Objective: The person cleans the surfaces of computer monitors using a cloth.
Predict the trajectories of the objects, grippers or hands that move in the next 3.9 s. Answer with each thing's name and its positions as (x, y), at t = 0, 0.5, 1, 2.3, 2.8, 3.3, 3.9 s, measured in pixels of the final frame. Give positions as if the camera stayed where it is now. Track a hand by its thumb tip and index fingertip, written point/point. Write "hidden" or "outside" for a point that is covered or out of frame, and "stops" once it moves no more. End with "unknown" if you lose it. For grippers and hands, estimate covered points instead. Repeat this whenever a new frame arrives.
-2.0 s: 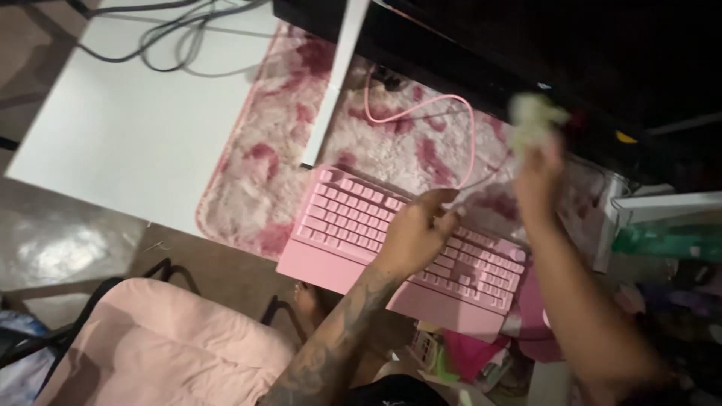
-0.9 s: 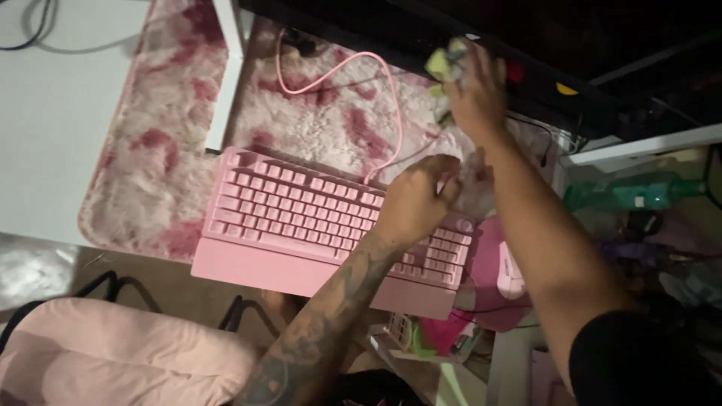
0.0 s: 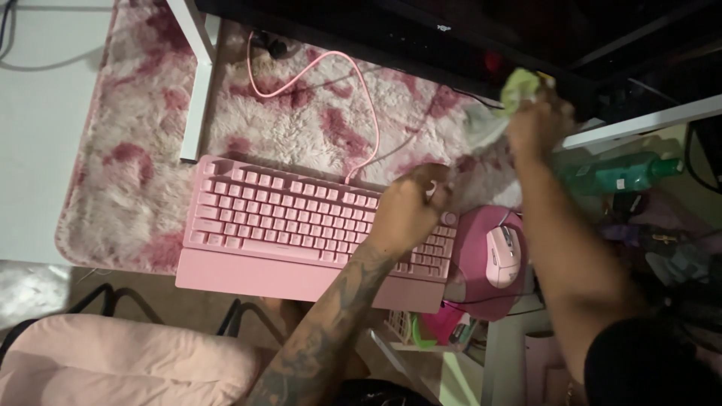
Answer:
white and yellow-green cleaning cloth: (510, 101) (517, 90) (455, 61) (432, 102) (523, 100) (404, 52) outside
left hand: (441, 186)/(446, 173) (448, 189)/(449, 175) (456, 191)/(455, 176) (371, 171)/(368, 152) (416, 180)/(417, 163) (399, 178)/(396, 159) (190, 153)/(169, 142)
right hand: (529, 102)/(541, 92) (511, 84)/(539, 76) (443, 73)/(452, 48) (425, 114)/(450, 84) (520, 99)/(516, 107) (400, 60)/(412, 42) outside

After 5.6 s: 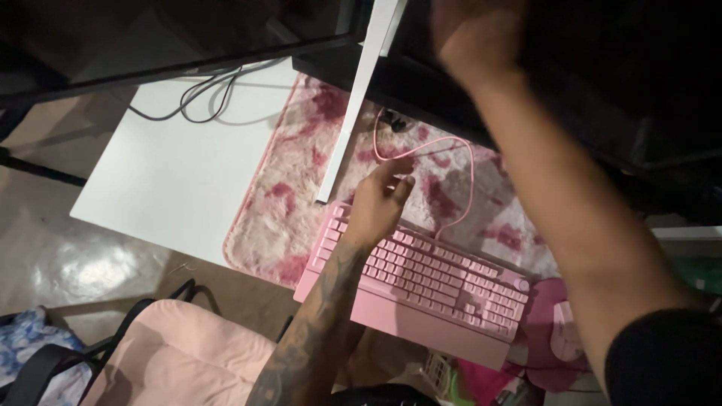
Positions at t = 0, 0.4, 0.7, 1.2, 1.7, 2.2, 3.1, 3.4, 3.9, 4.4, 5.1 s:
white and yellow-green cleaning cloth: hidden (447, 70) (527, 113) (444, 69) (455, 96) (608, 191) (638, 208) (681, 206) outside outside outside
left hand: (409, 178)/(410, 162) (417, 181)/(419, 168) (451, 193)/(453, 180) (433, 210)/(435, 196) (466, 212)/(468, 200) (569, 240)/(572, 227) (581, 263)/(583, 249) (590, 266)/(592, 252) (605, 270)/(608, 257) (612, 269)/(615, 256) (607, 258)/(610, 242)
right hand: (440, 8)/(448, 3) (439, 106)/(432, 92) (519, 146)/(504, 124) (433, 101)/(420, 76) (462, 110)/(453, 93) (618, 200)/(623, 178) (693, 205)/(677, 187) outside outside unknown

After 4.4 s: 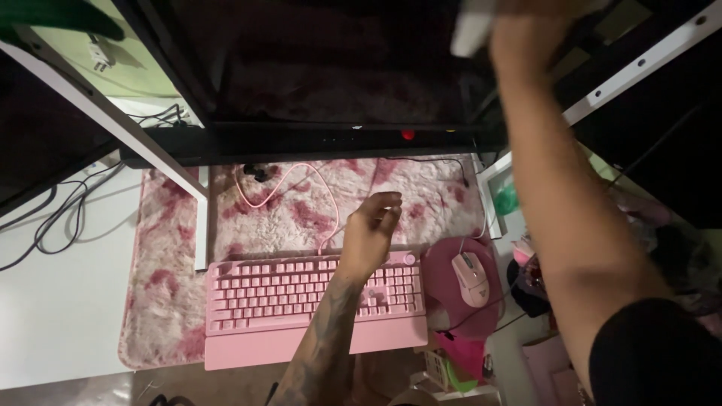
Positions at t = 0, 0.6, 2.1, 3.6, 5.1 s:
white and yellow-green cleaning cloth: (536, 32) (506, 24) hidden (302, 93) (439, 147)
left hand: (395, 209)/(398, 197) (381, 205)/(383, 191) (254, 202)/(252, 186) (328, 194)/(325, 175) (350, 246)/(355, 233)

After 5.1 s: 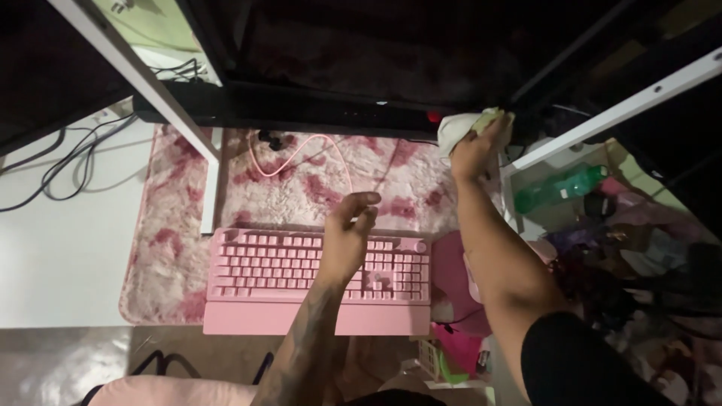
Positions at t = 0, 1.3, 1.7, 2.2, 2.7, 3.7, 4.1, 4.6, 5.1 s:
white and yellow-green cleaning cloth: (469, 129) (392, 251) (489, 292) outside outside outside outside outside outside
left hand: (371, 210)/(377, 198) (388, 248)/(395, 233) (466, 302)/(471, 266) (663, 256)/(692, 227) (709, 175)/outside outside outside outside outside
right hand: (474, 132)/(502, 110) (393, 273)/(409, 243) (507, 311)/(501, 283) outside outside outside outside outside outside

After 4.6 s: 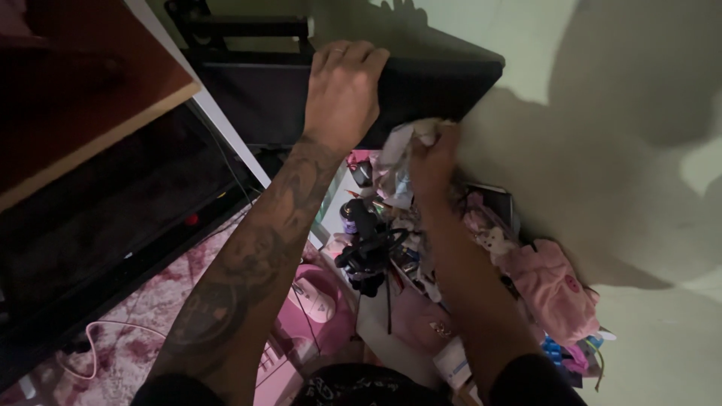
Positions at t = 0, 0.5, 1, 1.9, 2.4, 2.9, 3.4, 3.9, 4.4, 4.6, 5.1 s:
white and yellow-green cleaning cloth: (408, 149) (461, 105) (445, 144) (301, 115) (279, 153) (362, 151) (387, 150) (277, 131) (461, 118) (501, 112) (303, 142)
left hand: (371, 79)/(384, 55) (369, 88)/(388, 58) (367, 91)/(384, 63) (312, 279)/(321, 268) (301, 294)/(307, 283) (323, 279)/(331, 267) (347, 141)/(369, 126) (298, 158)/(313, 148) (291, 154)/(296, 139) (291, 159)/(295, 143) (292, 206)/(298, 191)
right hand: (418, 137)/(437, 123) (465, 99)/(482, 89) (464, 130)/(472, 119) (295, 141)/(275, 118) (290, 174)/(283, 165) (376, 181)/(371, 170) (372, 168)/(383, 142) (283, 96)/(251, 50) (447, 121)/(456, 81) (465, 128)/(481, 98) (322, 166)/(299, 151)

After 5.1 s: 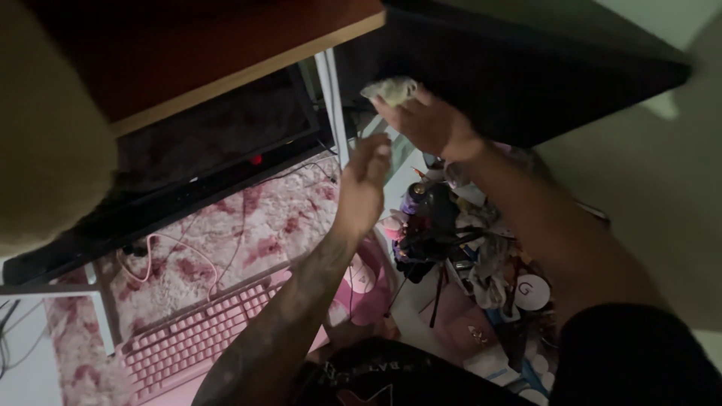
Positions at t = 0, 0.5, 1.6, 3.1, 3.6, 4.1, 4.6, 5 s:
white and yellow-green cleaning cloth: (390, 91) (468, 129) (374, 110) (447, 91) (306, 119) (372, 203) (414, 257) (388, 328)
left hand: (381, 152)/(385, 138) (388, 174)/(396, 171) (384, 201)/(395, 198) (391, 177)/(391, 163) (380, 164)/(388, 150) unknown
right hand: (405, 118)/(385, 100) (483, 148)/(469, 140) (393, 139)/(384, 127) (438, 121)/(426, 95) (352, 80)/(355, 69) (414, 154)/(415, 158) (417, 265)/(415, 252) (396, 329)/(411, 333)

